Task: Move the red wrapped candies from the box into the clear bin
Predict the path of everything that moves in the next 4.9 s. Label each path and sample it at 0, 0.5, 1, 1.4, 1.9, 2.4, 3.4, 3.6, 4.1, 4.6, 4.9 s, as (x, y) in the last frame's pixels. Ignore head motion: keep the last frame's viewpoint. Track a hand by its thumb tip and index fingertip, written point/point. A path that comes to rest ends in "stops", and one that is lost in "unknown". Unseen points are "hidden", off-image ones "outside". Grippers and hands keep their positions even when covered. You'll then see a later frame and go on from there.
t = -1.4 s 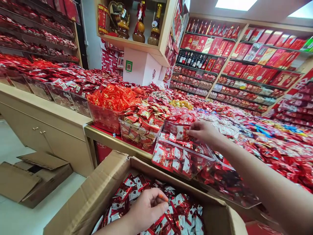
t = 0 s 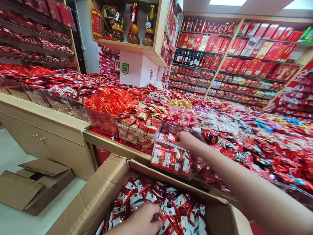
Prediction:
red and white wrapped candy: hidden hidden hidden (172, 208) (169, 208) (167, 200) (168, 203) (168, 202) (166, 204) (169, 206) (177, 203)

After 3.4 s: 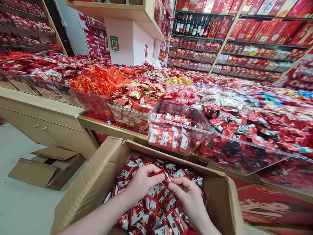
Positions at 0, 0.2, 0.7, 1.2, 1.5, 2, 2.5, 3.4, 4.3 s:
red and white wrapped candy: (164, 177) (163, 176) (162, 178) (165, 179) (171, 177) (180, 138) (180, 143) stops
left hand: (166, 175)/(163, 180) (165, 174)/(162, 178) (162, 171)/(159, 175) (169, 189)/(169, 180) (167, 188)/(166, 174) (162, 189)/(164, 187) (163, 196)/(165, 197) unknown
right hand: (170, 184)/(170, 183) (169, 185)/(170, 185) (170, 183)/(171, 185) (170, 186)/(170, 185) (185, 170)/(184, 168) (184, 132)/(182, 131) (187, 137)/(183, 136) (170, 212)/(164, 205) (173, 180)/(173, 186)

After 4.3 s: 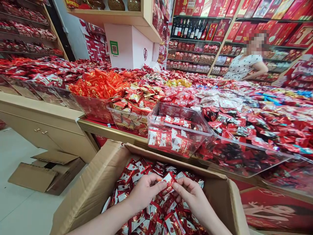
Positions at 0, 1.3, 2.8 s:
red and white wrapped candy: (168, 183) (171, 190) (164, 187)
left hand: (168, 185)/(167, 188) (170, 194)/(171, 190) (169, 193)/(167, 190)
right hand: (173, 183)/(174, 189) (173, 185)/(175, 195) (167, 188)/(169, 192)

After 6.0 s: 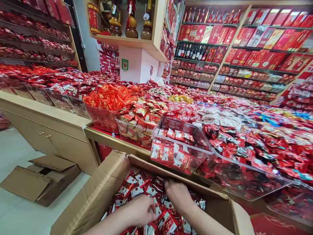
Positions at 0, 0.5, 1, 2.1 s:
left hand: (154, 217)/(156, 215) (163, 189)/(163, 188) (166, 196)/(163, 191) (170, 201)/(164, 185)
right hand: (173, 188)/(168, 187) (169, 199)/(162, 191) (174, 193)/(173, 198) (174, 197)/(176, 192)

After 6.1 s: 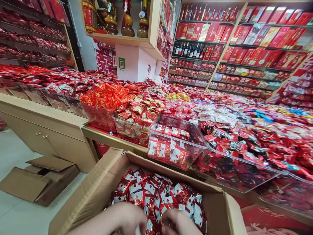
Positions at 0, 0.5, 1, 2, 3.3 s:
red and white wrapped candy: hidden (160, 185) (161, 189) (159, 192) (160, 192)

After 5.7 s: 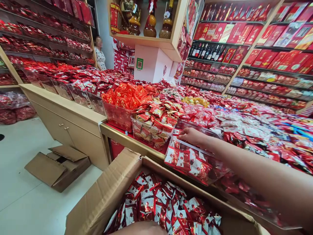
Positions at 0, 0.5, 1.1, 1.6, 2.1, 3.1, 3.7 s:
red and white wrapped candy: hidden hidden hidden hidden (170, 192) (178, 198) (181, 212)
right hand: (179, 139)/(179, 140) (179, 143)/(183, 142) (186, 143)/(188, 143) (173, 217)/(176, 210) (174, 214)/(169, 213) (182, 196)/(179, 195) (190, 220)/(191, 221)

